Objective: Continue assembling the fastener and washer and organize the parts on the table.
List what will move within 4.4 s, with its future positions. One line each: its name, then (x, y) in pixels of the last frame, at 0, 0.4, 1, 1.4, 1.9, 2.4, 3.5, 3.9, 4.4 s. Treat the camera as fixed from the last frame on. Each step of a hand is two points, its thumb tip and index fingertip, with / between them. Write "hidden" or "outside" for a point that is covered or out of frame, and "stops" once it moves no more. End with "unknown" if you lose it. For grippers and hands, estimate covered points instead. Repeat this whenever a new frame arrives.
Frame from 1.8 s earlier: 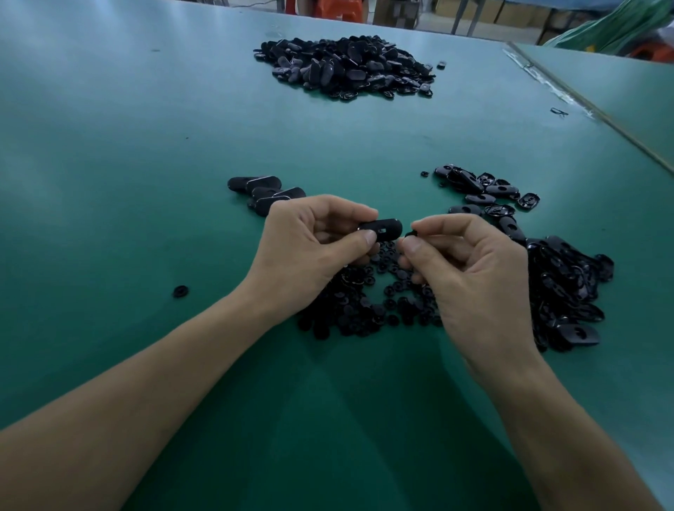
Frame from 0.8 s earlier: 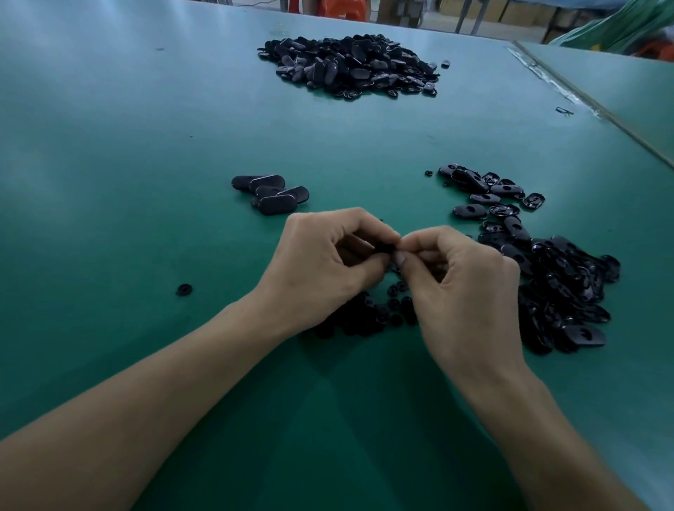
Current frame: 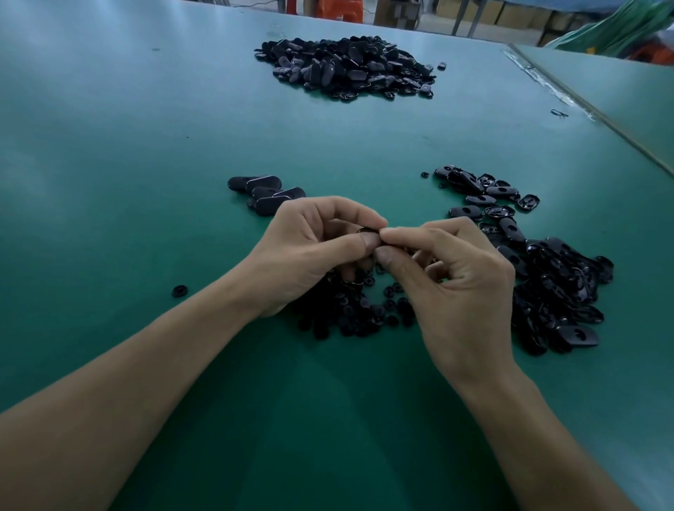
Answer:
black oval plastic fastener: (372, 236) (376, 242) (379, 245) (378, 243) (274, 181) (266, 182) stops
black oval plastic fastener: hidden hidden hidden hidden (503, 254) (503, 257) (388, 237) (384, 229) (362, 210)
left hand: (374, 240)/(389, 233) (373, 247)/(377, 234) (382, 257)/(382, 235) (382, 258)/(379, 235) (277, 175)/(276, 164) (265, 186)/(268, 175) (377, 234)/(377, 221) (380, 231)/(372, 194) (353, 210)/(368, 191)
right hand: (378, 248)/(382, 227) (381, 256)/(381, 244) (385, 257)/(388, 249) (389, 255)/(388, 243) (512, 263)/(500, 242) (496, 266)/(504, 246) (403, 246)/(405, 239) (396, 246)/(395, 237) (373, 276)/(374, 266)

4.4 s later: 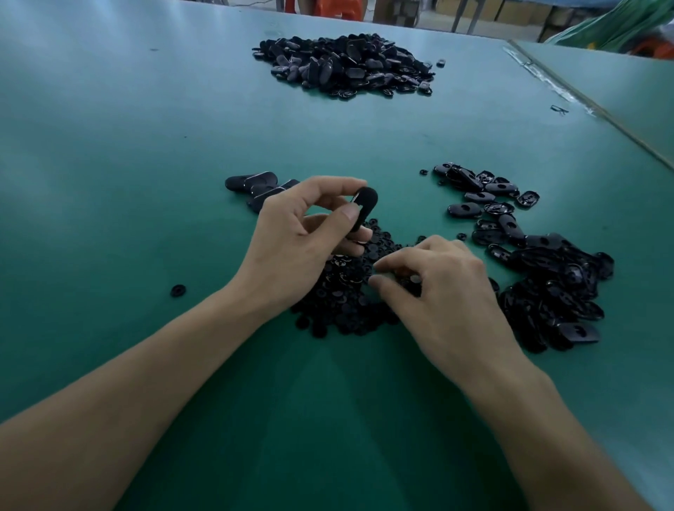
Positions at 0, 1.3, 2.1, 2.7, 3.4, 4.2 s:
black oval plastic fastener: (360, 208) (364, 221) (374, 234) (375, 238) stops
small round black washer: (375, 273) (383, 245) (395, 242) (385, 243) hidden hidden
left hand: (351, 208)/(366, 188) (359, 223)/(366, 206) (370, 240)/(379, 219) (372, 244)/(383, 226) stops
right hand: (372, 273)/(373, 263) (388, 244)/(381, 248) (401, 236)/(392, 247) (391, 248)/(385, 240) (384, 246)/(380, 242) (387, 246)/(379, 240)

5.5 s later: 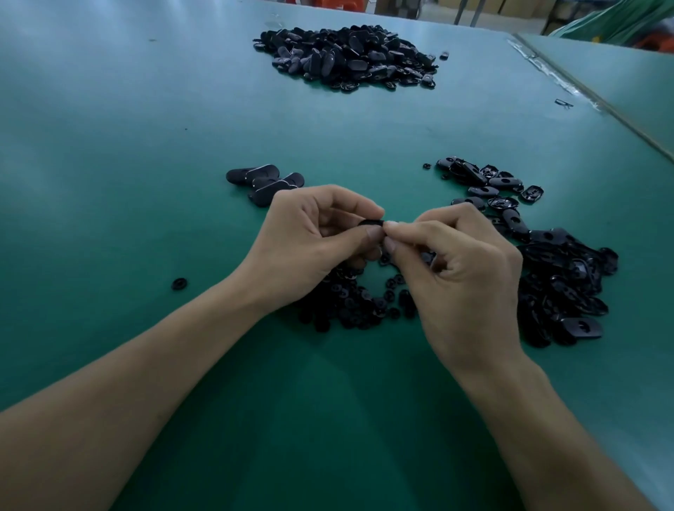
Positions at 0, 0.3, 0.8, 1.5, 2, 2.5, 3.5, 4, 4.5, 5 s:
black oval plastic fastener: (372, 224) (376, 226) (381, 226) (378, 234) (376, 228) (378, 223) (380, 236) (371, 228) (380, 231) (381, 232)
left hand: (374, 232)/(376, 220) (372, 237)/(378, 217) (372, 238)/(380, 220) (375, 245)/(384, 226) (373, 241)/(380, 219) (365, 229)/(371, 207) (380, 250)/(386, 233) (378, 235)/(375, 223) (378, 239)/(376, 223) (376, 242)/(376, 226)
right hand: (391, 236)/(390, 221) (389, 235)/(382, 226) (388, 234)/(390, 230) (386, 240)/(383, 236) (387, 235)/(382, 227) (397, 229)/(394, 217) (389, 237)/(396, 240) (386, 239)/(387, 231) (386, 242)/(387, 227) (387, 240)/(391, 238)

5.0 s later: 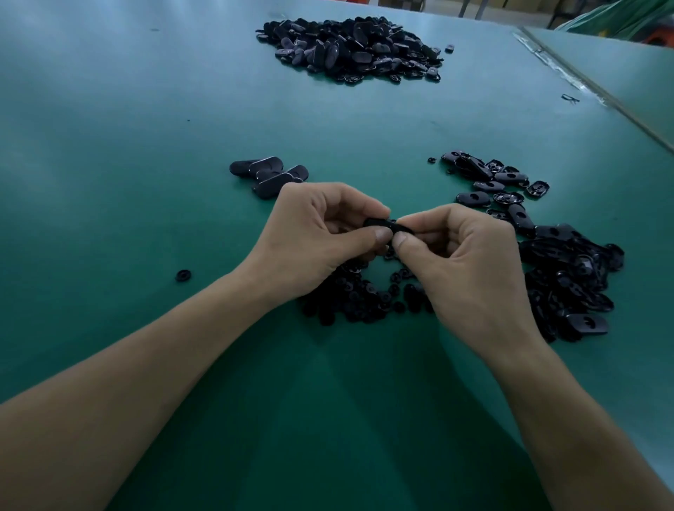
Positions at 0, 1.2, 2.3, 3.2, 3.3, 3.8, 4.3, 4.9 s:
black oval plastic fastener: (389, 225) (309, 171) hidden (276, 192) stops
black oval plastic fastener: hidden hidden hidden (397, 222) (397, 221) (386, 195) (382, 213) (382, 221)
small round black washer: hidden hidden hidden hidden hidden (397, 251) (414, 227) (406, 230)
left hand: (382, 236)/(383, 219) (304, 171)/(306, 159) (359, 188)/(369, 179) (388, 224)/(390, 209) (387, 221)/(387, 209) (371, 203)/(371, 198) (370, 210)/(378, 199) (372, 217)/(378, 206)
right hand: (393, 234)/(398, 231) (482, 244)/(493, 224) (447, 218)/(459, 220) (410, 224)/(415, 218) (418, 221)/(417, 211) (403, 249)/(398, 244) (414, 227)/(421, 238) (402, 231)/(402, 230)

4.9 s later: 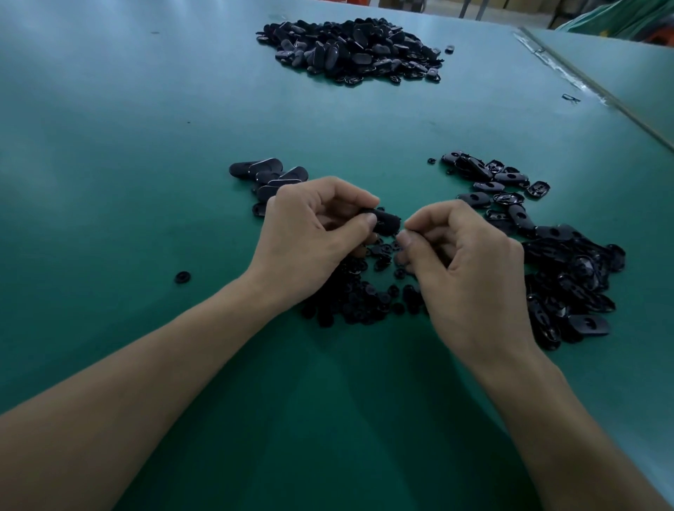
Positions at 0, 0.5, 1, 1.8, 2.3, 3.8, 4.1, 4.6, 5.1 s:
black oval plastic fastener: (380, 221) (383, 223) (385, 226) (388, 225) (389, 229) (284, 188) (285, 188) hidden hidden
left hand: (370, 218)/(377, 207) (384, 230)/(389, 215) (385, 232)/(394, 216) (387, 226)/(390, 217) (383, 231)/(386, 212) (281, 182)/(287, 166) (279, 182)/(279, 158) (343, 191)/(349, 188) (359, 213)/(364, 210)
right hand: (401, 232)/(400, 230) (396, 233)/(385, 214) (397, 232)/(391, 224) (389, 232)/(400, 223) (390, 237)/(392, 228) (478, 239)/(476, 232) (469, 238)/(474, 246) (465, 238)/(473, 242) (459, 230)/(450, 196)

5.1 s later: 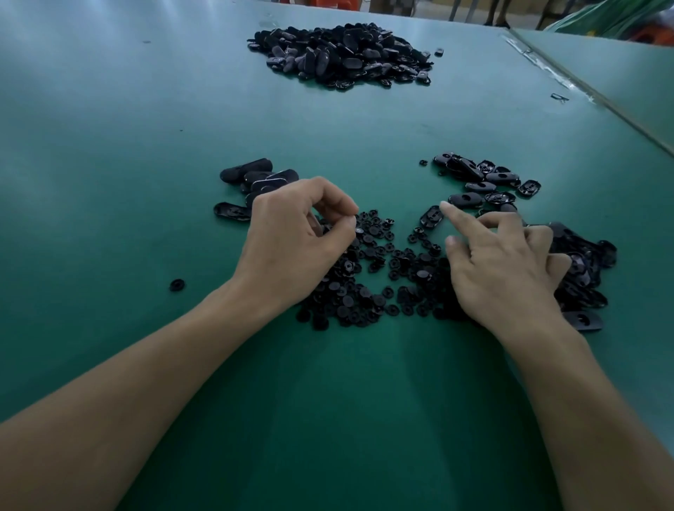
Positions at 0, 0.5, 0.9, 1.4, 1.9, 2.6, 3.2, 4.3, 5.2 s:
black oval plastic fastener: (430, 219) (445, 235) (448, 238) (414, 220) (383, 225) (387, 226) (381, 218) (356, 206) (369, 222)
small round black washer: hidden hidden hidden hidden hidden hidden hidden (385, 261) (391, 236)
left hand: (351, 217)/(356, 214) (348, 220)/(353, 217) (350, 222)/(356, 221) (382, 221)/(379, 212) (380, 218)/(380, 216) (396, 242)/(386, 213) (369, 216)/(375, 201) (348, 211)/(351, 194) (363, 227)/(372, 212)
right hand: (451, 231)/(442, 197) (445, 231)/(448, 232) (440, 235)/(452, 226) (409, 217)/(413, 208) (383, 238)/(379, 213) (399, 222)/(401, 206) (403, 220)/(405, 205) (388, 257)/(380, 250) (394, 240)/(387, 223)

